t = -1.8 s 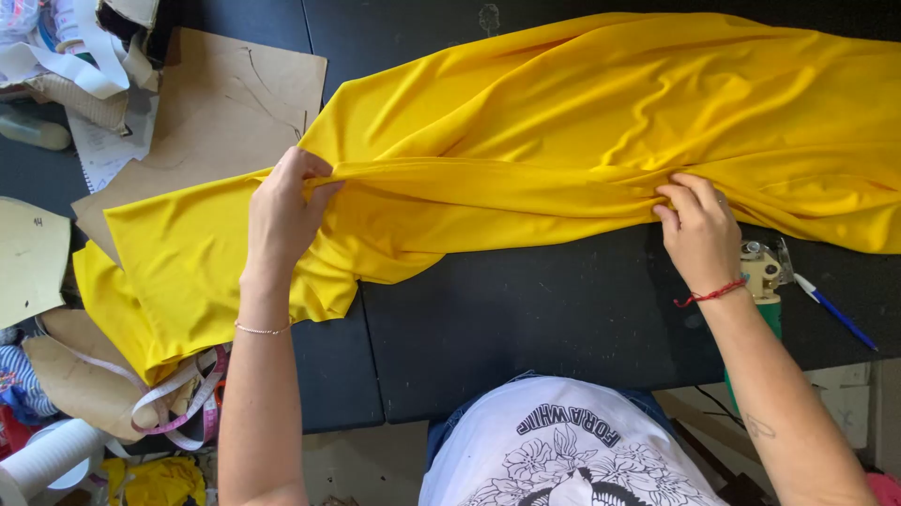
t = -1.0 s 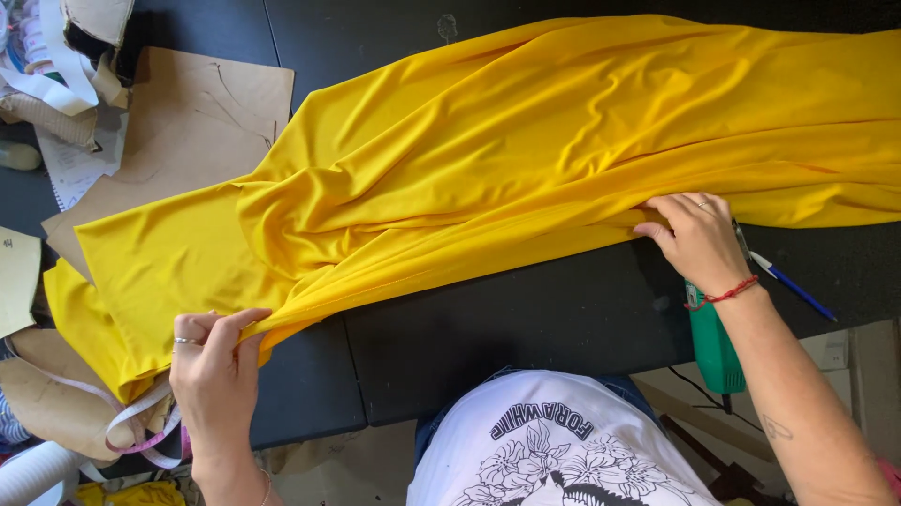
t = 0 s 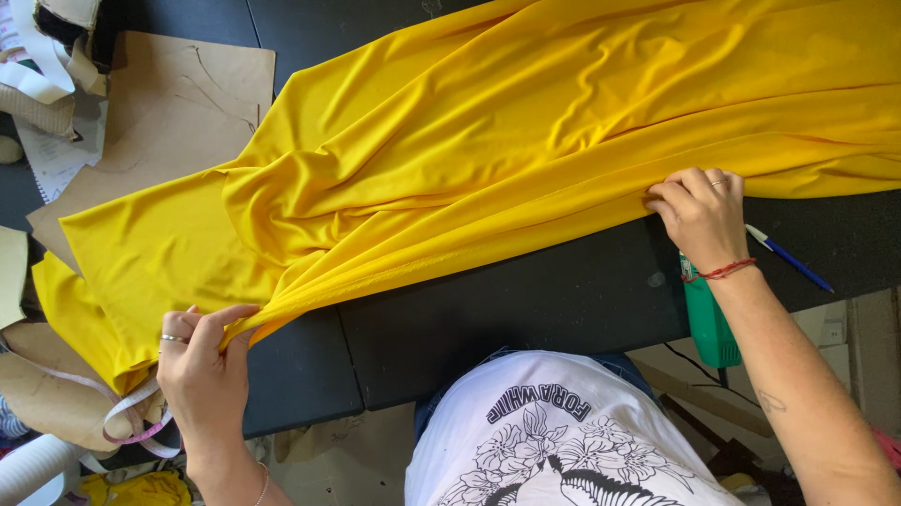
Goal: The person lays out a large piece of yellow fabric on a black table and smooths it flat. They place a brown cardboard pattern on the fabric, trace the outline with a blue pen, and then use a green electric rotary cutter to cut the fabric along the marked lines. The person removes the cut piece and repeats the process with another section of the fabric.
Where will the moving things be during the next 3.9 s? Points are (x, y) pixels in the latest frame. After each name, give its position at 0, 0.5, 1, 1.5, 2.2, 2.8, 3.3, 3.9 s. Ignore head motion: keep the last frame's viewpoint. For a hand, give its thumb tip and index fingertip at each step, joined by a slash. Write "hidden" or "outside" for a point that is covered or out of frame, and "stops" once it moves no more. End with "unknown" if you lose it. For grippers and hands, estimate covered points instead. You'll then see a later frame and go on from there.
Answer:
large yellow fabric: (563, 129) (559, 130) (555, 137) (560, 131) (544, 135) (534, 139) (545, 134) (555, 134)
left hand: (243, 322)/(248, 307) (266, 333)/(257, 319) (278, 357)/(281, 340) (283, 356)/(285, 339) (262, 359)/(270, 348) (280, 355)/(274, 347) (285, 352)/(279, 349) (291, 356)/(285, 352)
right hand: (647, 199)/(654, 195) (720, 185)/(719, 186) (682, 220)/(680, 210) (668, 173)/(673, 170) (659, 184)/(661, 173) (659, 203)/(655, 202) (651, 185)/(650, 180) (659, 177)/(654, 169)

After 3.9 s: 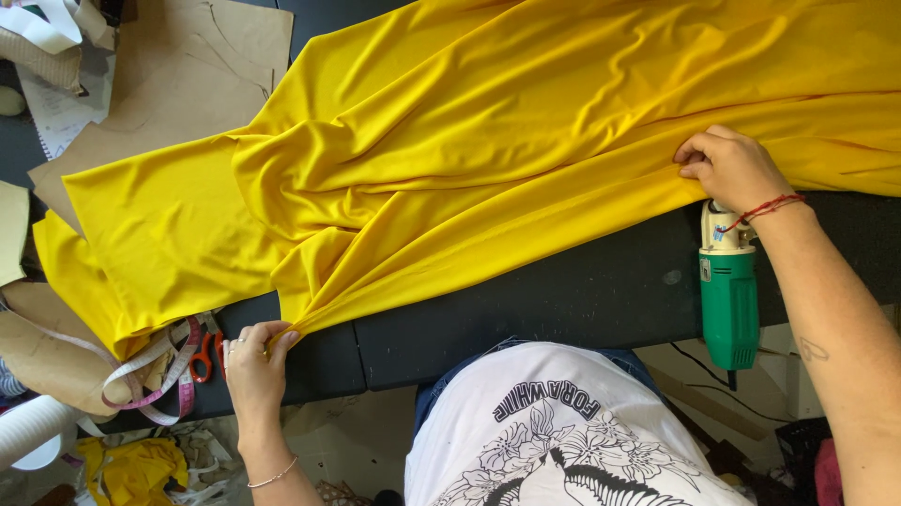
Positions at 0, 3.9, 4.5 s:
large yellow fabric: (580, 119) (576, 7) (527, 6)
left hand: (294, 333)/(287, 329) (288, 50)/(291, 43) (311, 43)/(305, 19)
right hand: (683, 171)/(679, 162) outside outside

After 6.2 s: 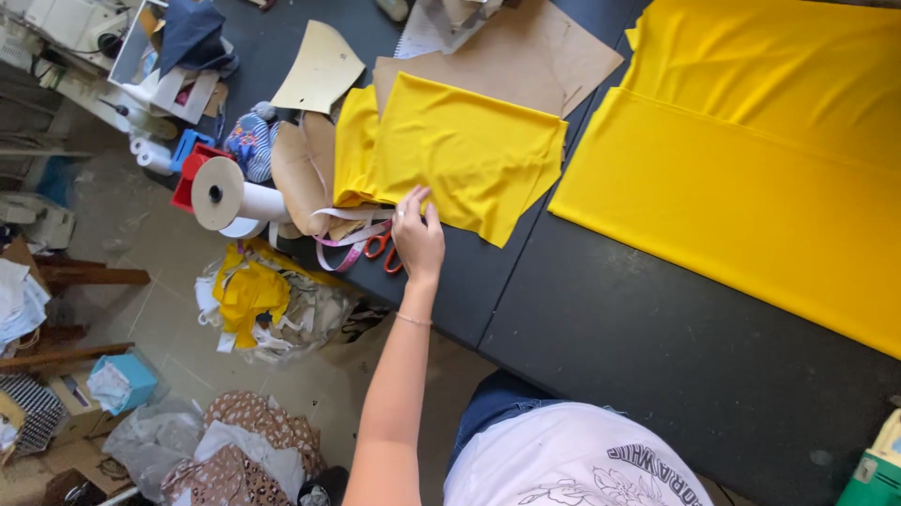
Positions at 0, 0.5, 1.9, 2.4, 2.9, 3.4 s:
small cut yellow fabric piece: (465, 152) (467, 162) (405, 240) stops
folding brown cardboard pattern: (476, 73) (476, 73) (466, 108) (429, 52) (600, 171) (836, 197)
blue pen with white cap: (899, 453) (823, 368) (616, 316) (694, 311) (704, 279) outside
left hand: (430, 205)/(430, 191) (373, 135)/(369, 140) (398, 138)/(383, 141) (421, 149)/(403, 137) (577, 256)/(604, 246) (628, 214)/(610, 207)

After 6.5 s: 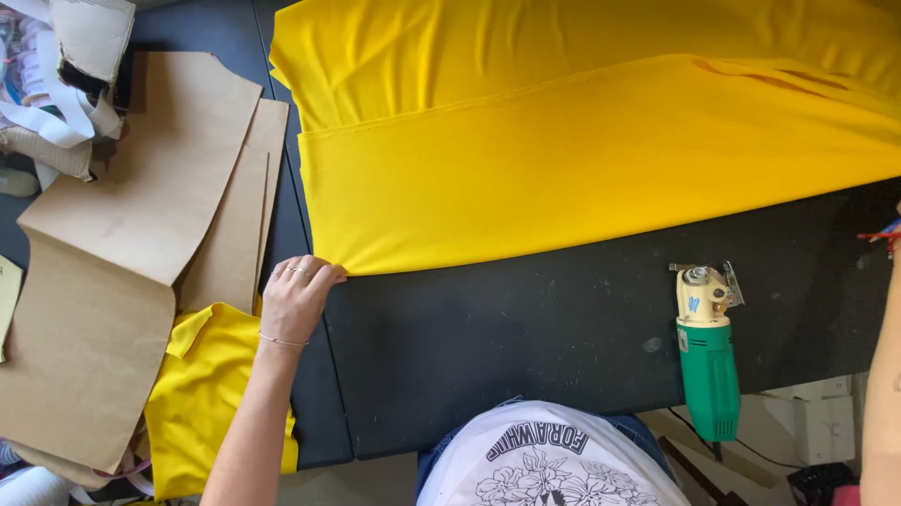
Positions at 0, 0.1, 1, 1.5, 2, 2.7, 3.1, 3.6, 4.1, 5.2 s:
large yellow fabric: (598, 96) (597, 99) (584, 154) (571, 140) (548, 131) (560, 150) (560, 152) (559, 153) (560, 159) (552, 135)
blue pen with white cap: hidden hidden (812, 141) (823, 112) (834, 83) (885, 131) (844, 119) (869, 127) (854, 128) hidden
left hand: (346, 273)/(338, 275) (337, 277)/(332, 278) (308, 140)/(304, 126) (310, 55)/(301, 48) (339, 129)/(322, 126) (352, 203)/(338, 194) (353, 202)/(339, 193) (354, 200)/(341, 192) (353, 201)/(340, 192) (348, 183)/(338, 184)

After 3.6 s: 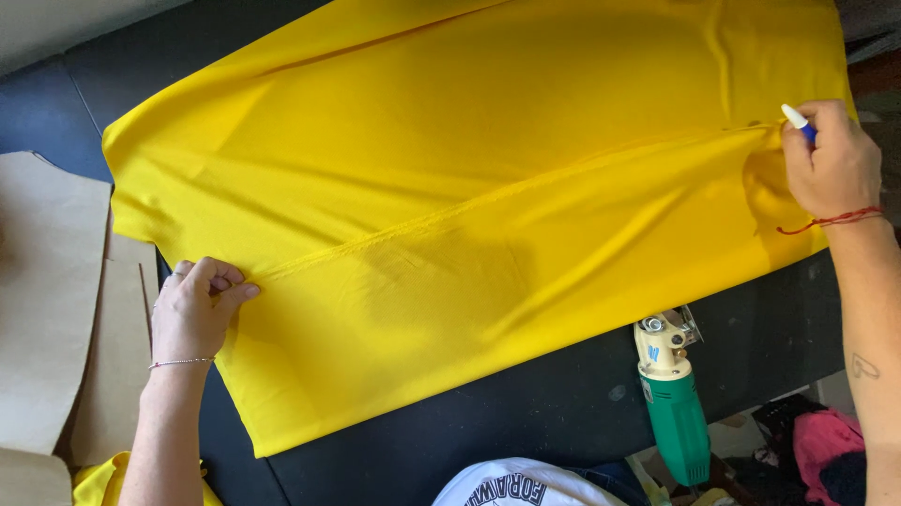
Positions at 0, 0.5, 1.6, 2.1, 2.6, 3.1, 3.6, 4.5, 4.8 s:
large yellow fabric: (486, 191) (490, 191) (473, 177) (468, 177) (465, 168) (483, 166) stops
blue pen with white cap: (808, 131) (791, 123) hidden hidden (749, 295) (695, 406) (837, 332) (792, 300) (601, 350)
green electric rotary cutter: (673, 398) (673, 398) (673, 398) (673, 398) (673, 398) (672, 389) (809, 324) (804, 335) (804, 335)
left hand: (255, 291)/(237, 283) (254, 291)/(235, 284) (233, 291)/(219, 295) (216, 262)/(206, 258) (173, 212)/(155, 218) (438, 290)/(410, 245) (253, 428)/(221, 423) (269, 418)/(252, 394) (433, 326)/(388, 288)
right hand: (793, 127)/(801, 115) (768, 128)/(772, 121) unknown

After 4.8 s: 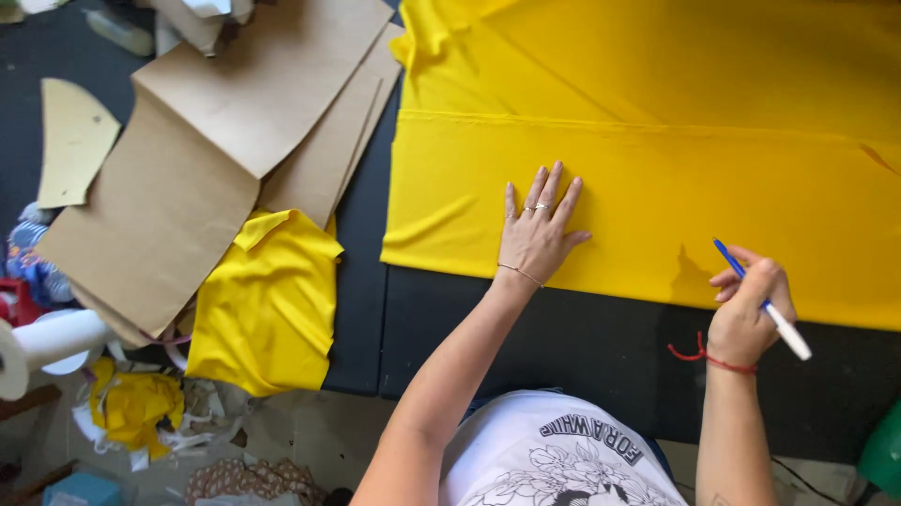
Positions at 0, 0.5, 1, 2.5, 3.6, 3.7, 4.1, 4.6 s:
folding brown cardboard pattern: (197, 129) (197, 129) (223, 83) (641, 217) (646, 209) (644, 205) (660, 210) (660, 210)
blue pen with white cap: (760, 298) (660, 296) (651, 336) (787, 327) (885, 341) (859, 322) outside outside
left hand: (587, 236)/(579, 180) (317, 237)/(296, 219) (101, 154)/(112, 133) (607, 304)/(647, 302) (633, 276)/(641, 284) (653, 275)/(643, 278) (823, 269)/(845, 250) (830, 294)/(877, 242)
right hand: (772, 261)/(735, 253) (637, 260)/(630, 257) (622, 303)/(606, 280) (758, 287)/(806, 288) (825, 307)/outside (816, 291)/(882, 285) outside outside

